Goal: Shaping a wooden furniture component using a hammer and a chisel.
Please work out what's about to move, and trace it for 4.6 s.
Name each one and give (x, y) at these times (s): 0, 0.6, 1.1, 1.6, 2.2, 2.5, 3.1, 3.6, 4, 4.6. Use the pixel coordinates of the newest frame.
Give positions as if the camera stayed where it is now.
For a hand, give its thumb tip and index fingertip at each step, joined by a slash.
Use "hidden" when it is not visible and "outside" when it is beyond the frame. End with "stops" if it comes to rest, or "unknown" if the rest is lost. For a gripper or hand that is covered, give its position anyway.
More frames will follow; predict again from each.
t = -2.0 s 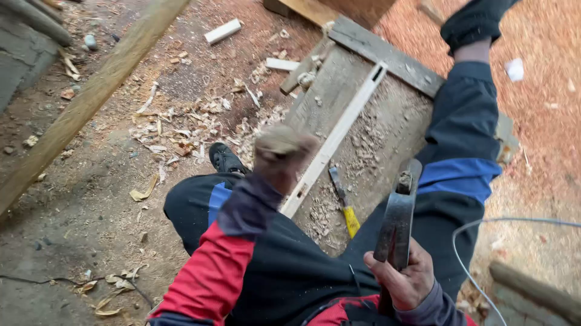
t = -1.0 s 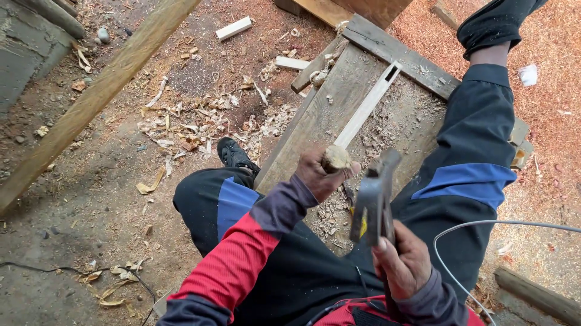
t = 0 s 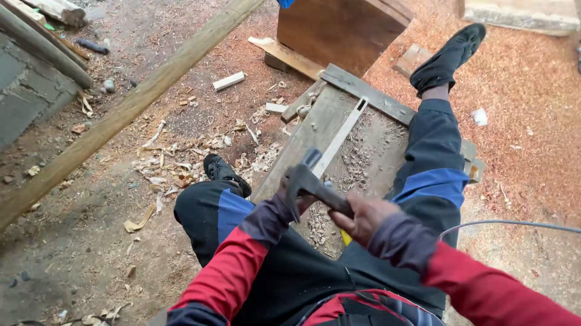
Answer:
steel claw hammer: (318, 188) (333, 178) (366, 186) (359, 185) (360, 185) (361, 185) (361, 186) (361, 185) (364, 176) (383, 111)
chisel with round wooden handle: (300, 183) (303, 183) (275, 154) (299, 152) (305, 150) (308, 152) (314, 155) (316, 155) (322, 158) (314, 190)
left hand: (320, 191)/(309, 177) (325, 193)/(325, 185) (310, 152)/(304, 156) (322, 150)/(306, 155) (327, 154)/(319, 156) (330, 157)/(318, 162) (335, 160)/(326, 163) (337, 161)/(325, 164) (342, 170)/(332, 169) (331, 201)/(329, 188)
right hand: (330, 219)/(347, 211) (339, 217)/(345, 218) (362, 207)/(357, 209) (357, 208)/(352, 214) (359, 209)/(355, 218) (359, 209)/(355, 219) (360, 209)/(356, 219) (359, 209)/(355, 219) (367, 198)/(360, 206) (396, 170)/(399, 178)

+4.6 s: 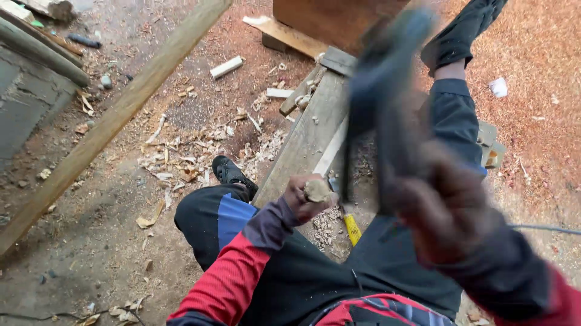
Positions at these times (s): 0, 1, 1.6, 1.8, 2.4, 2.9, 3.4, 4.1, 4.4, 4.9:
steel claw hammer: (389, 118) (351, 202) (381, 205) (379, 202) (376, 196) (342, 144) (344, 145) (373, 155) (373, 149) (346, 142)
chisel with round wooden handle: (315, 192) (314, 130) (311, 126) (313, 135) (319, 140) hidden hidden (294, 138) (306, 140) hidden
left hand: (334, 204)/(331, 190) (327, 131)/(314, 135) (337, 133)/(323, 134) (339, 146)/(320, 147) (344, 152)/(328, 148) (325, 123)/(335, 118) (345, 156)/(339, 136) (322, 138)/(307, 148) (332, 139)/(324, 146) (352, 157)/(346, 152)
right hand: (403, 188)/(407, 194) (349, 229)/(348, 231) (361, 231)/(366, 234) (358, 230)/(364, 233) (359, 220)/(362, 222) (365, 163)/(370, 166) (352, 170)/(359, 172) (363, 186)/(369, 186) (362, 182)/(365, 179) (369, 160)/(370, 168)

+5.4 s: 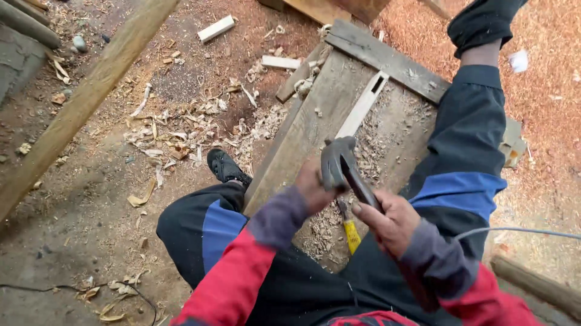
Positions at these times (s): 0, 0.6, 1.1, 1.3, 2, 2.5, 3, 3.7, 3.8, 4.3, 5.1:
steel claw hammer: (352, 177) (311, 187) (338, 169) (373, 172) (392, 210) (393, 210) (382, 216) (428, 179) (542, 197) (318, 248) (377, 239)
chisel with round wooden handle: hidden (182, 253) (216, 240) (273, 201) (304, 189) (308, 193) (310, 198) (308, 216) (307, 207) (306, 193) (305, 168)
left hand: (349, 184)/(350, 172) (189, 242)/(196, 241) (243, 226)/(236, 225) (303, 209)/(293, 190) (334, 198)/(320, 195) (337, 207)/(327, 195) (337, 212)/(327, 202) (331, 228)/(321, 220) (326, 216)/(317, 212) (330, 215)/(322, 207) (339, 177)/(320, 176)
right hand: (359, 211)/(358, 206) (302, 215)/(322, 205) (326, 190)/(339, 192) (349, 193)/(364, 197) (359, 241)/(363, 230) (358, 246)/(367, 242) (368, 247)/(366, 234) (427, 317)/(429, 294) (488, 322)/(444, 290) (339, 289)/(354, 265) (356, 281)/(369, 279)

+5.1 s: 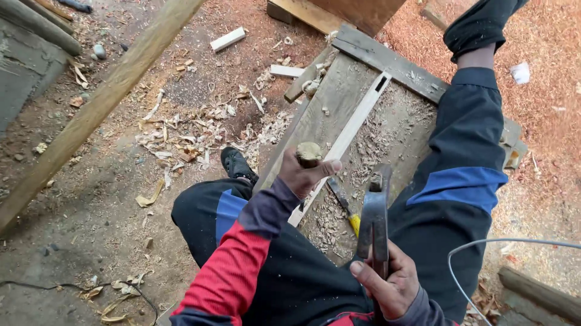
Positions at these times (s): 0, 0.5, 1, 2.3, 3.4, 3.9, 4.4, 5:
steel claw hammer: (375, 226) (379, 228) (380, 226) (429, 175) (331, 214) (376, 198) (368, 207) (367, 207)
chisel with round wooden handle: (308, 158) (312, 160) (315, 161) (319, 194) hidden (284, 209) (310, 172) (316, 172)
left hand: (339, 166)/(321, 167) (341, 170)/(322, 170) (344, 174)/(328, 174) (343, 202)/(328, 199) (326, 186)/(327, 186) (319, 189)/(307, 185) (338, 171)/(324, 175) (344, 174)/(331, 175)
right hand: (356, 266)/(368, 265) (358, 268)/(365, 260) (359, 265)/(368, 260) (425, 240)/(417, 241) (356, 250)/(374, 242) (381, 236)/(380, 241) (375, 242)/(369, 245) (375, 247)/(368, 249)

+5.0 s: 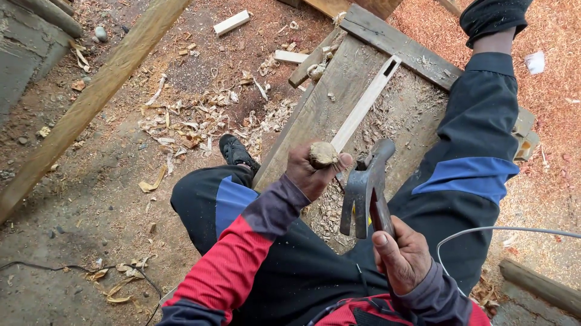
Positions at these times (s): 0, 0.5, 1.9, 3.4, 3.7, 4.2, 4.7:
steel claw hammer: (372, 195) (418, 156) (341, 170) (386, 188) (375, 180) (369, 181) (365, 177)
chisel with round wooden handle: (321, 158) (329, 174) hidden (324, 136) (316, 132) stops
left hand: (349, 160)/(336, 162) (351, 182)/(343, 181) (348, 189)/(342, 183) (349, 140)/(335, 140) (344, 139)/(325, 145) (343, 143)/(324, 146) (343, 148)/(328, 152)
right hand: (378, 234)/(372, 237) (425, 204)/(406, 198) (359, 212)/(365, 203) (379, 219)/(378, 226) (369, 211)/(367, 212) (366, 213)/(361, 210) (365, 209)/(361, 211)

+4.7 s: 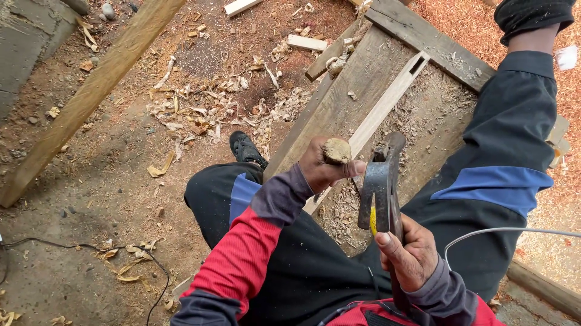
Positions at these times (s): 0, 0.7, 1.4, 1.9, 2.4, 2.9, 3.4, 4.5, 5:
steel claw hammer: (383, 197) (379, 174) (352, 226) (408, 185) (394, 216) (399, 222) (398, 222) (393, 221) (389, 235)
chisel with round wooden handle: (335, 154) hidden hidden (352, 120) (313, 163) (332, 176) (334, 177) (333, 181) hidden
left hand: (363, 170)/(345, 170) (366, 218)/(349, 212) (354, 227)/(355, 214) (372, 136)/(363, 132) (346, 170)/(329, 166) (362, 190)/(347, 184) (363, 190)/(349, 183) (363, 195)/(344, 189) (347, 208)/(348, 197)
right hand: (381, 234)/(375, 232) (409, 249)/(416, 249) (374, 271)/(389, 255) (396, 208)/(392, 223) (375, 251)/(382, 249) (371, 258)/(387, 261) (373, 259)/(381, 254) (373, 255)/(376, 241) (428, 304)/(443, 259)

